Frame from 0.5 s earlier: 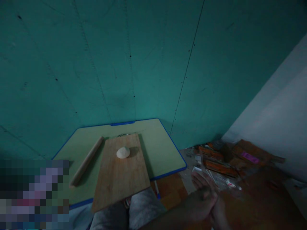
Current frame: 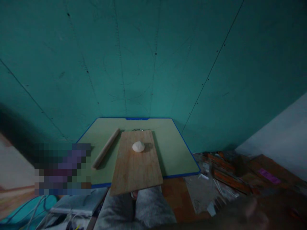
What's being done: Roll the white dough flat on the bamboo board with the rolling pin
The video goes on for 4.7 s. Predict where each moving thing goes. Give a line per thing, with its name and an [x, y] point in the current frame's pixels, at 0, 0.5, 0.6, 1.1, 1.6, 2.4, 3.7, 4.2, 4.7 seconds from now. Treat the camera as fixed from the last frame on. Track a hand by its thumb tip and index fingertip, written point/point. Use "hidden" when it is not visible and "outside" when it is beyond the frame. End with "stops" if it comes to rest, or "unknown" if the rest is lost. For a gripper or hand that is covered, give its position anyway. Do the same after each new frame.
white dough: [139, 147] [139, 147] [139, 147] [138, 146] [144, 148] [144, 144] [142, 148] [134, 156] [132, 150]
left hand: outside/[263, 210] [89, 159]/[89, 151] [72, 163]/[67, 157] [126, 167]/[123, 155] [133, 168]/[124, 153] [129, 168]/[122, 154] [127, 169]/[126, 156] stops
right hand: [229, 186]/[225, 179] [191, 159]/[188, 155] [177, 155]/[177, 151] [132, 148]/[132, 143] [141, 151]/[138, 143] [143, 142]/[139, 139] [136, 147]/[132, 147] [130, 154]/[127, 149] [131, 148]/[128, 145]

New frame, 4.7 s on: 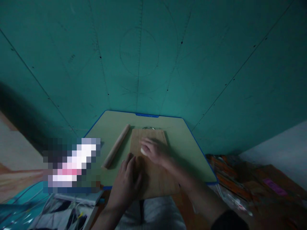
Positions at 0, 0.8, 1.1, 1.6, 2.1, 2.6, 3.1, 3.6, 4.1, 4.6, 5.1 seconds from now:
white dough: [144, 151] [148, 146] hidden hidden hidden [143, 143] [148, 145] [153, 147] [159, 149] [158, 151] [158, 153]
left hand: [139, 172]/[137, 158] [148, 145]/[151, 137] [166, 148]/[165, 145] [167, 155]/[164, 146] unknown
right hand: [144, 150]/[140, 145] [162, 150]/[159, 140] [164, 150]/[162, 140] [164, 151]/[162, 142] [164, 151]/[161, 143] [167, 151]/[163, 144] [168, 150]/[163, 147] [168, 151]/[165, 143] [168, 151]/[164, 146] [135, 150]/[135, 151] [142, 162]/[137, 153]

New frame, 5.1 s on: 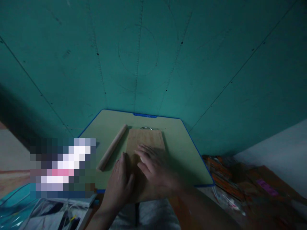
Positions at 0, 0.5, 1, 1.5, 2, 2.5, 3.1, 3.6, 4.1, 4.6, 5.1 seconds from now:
white dough: [155, 154] [155, 156] [153, 148] [141, 147] [144, 150] [148, 155] [150, 144] [153, 145] [145, 143] [142, 150] [139, 157]
left hand: [131, 172]/[125, 153] [131, 173]/[130, 156] [130, 173]/[130, 157] [128, 170]/[129, 157] [129, 170]/[130, 158] [130, 171]/[130, 158] [130, 172]/[131, 159] [131, 171]/[133, 161] stops
right hand: [139, 164]/[134, 154] [157, 158]/[153, 147] [154, 143]/[151, 136] [139, 139]/[137, 133] [124, 151]/[127, 140] [147, 162]/[145, 147] [150, 151]/[149, 137] [149, 149]/[150, 140] [142, 145]/[141, 147] [140, 148]/[138, 147] [135, 159]/[133, 153]

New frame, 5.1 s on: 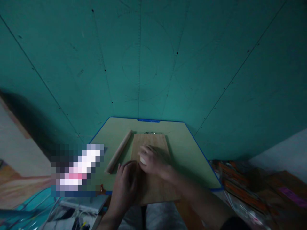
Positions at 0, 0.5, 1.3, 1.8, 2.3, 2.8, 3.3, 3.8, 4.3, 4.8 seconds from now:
white dough: [143, 160] [146, 160] [147, 147] [143, 152] [144, 156] [143, 159] [146, 159] [152, 158] [155, 151] [149, 156]
right hand: [139, 162]/[138, 156] [141, 171]/[140, 162] [146, 146]/[144, 145] [141, 155]/[139, 148] [141, 160]/[139, 151] [141, 161]/[140, 156] [143, 166]/[143, 159] [148, 164]/[147, 153] [149, 158]/[149, 152] [146, 156]/[147, 159]

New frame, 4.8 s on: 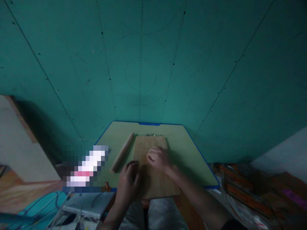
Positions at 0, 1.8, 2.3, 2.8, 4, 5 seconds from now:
white dough: [151, 157] [152, 151] [152, 151] [152, 152] [154, 154] [154, 154]
wooden rolling pin: [122, 152] [122, 152] [122, 152] [122, 152] [148, 150] [152, 151]
right hand: [148, 157]/[148, 160] [148, 153]/[146, 149] [147, 153]/[147, 149] [149, 149]/[147, 150] [166, 145]/[164, 136] [165, 145]/[166, 151]

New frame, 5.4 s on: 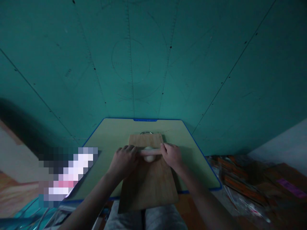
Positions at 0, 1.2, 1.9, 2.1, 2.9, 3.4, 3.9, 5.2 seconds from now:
wooden rolling pin: [146, 152] [147, 158] [146, 153] [146, 149] [146, 150] [148, 157] [142, 151] [158, 156]
left hand: [135, 156]/[136, 153] [136, 167]/[139, 158] [143, 151]/[138, 141] [142, 146]/[137, 138] [140, 150]/[136, 141] [139, 171]/[141, 157] [140, 163]/[140, 151] [151, 142]/[153, 135]
right hand: [162, 144]/[162, 150] [162, 157]/[159, 154] [158, 142]/[158, 143] [158, 139]/[157, 142] [157, 146]/[156, 146] [160, 155]/[159, 147] [143, 133]/[141, 132] [164, 160]/[166, 150]

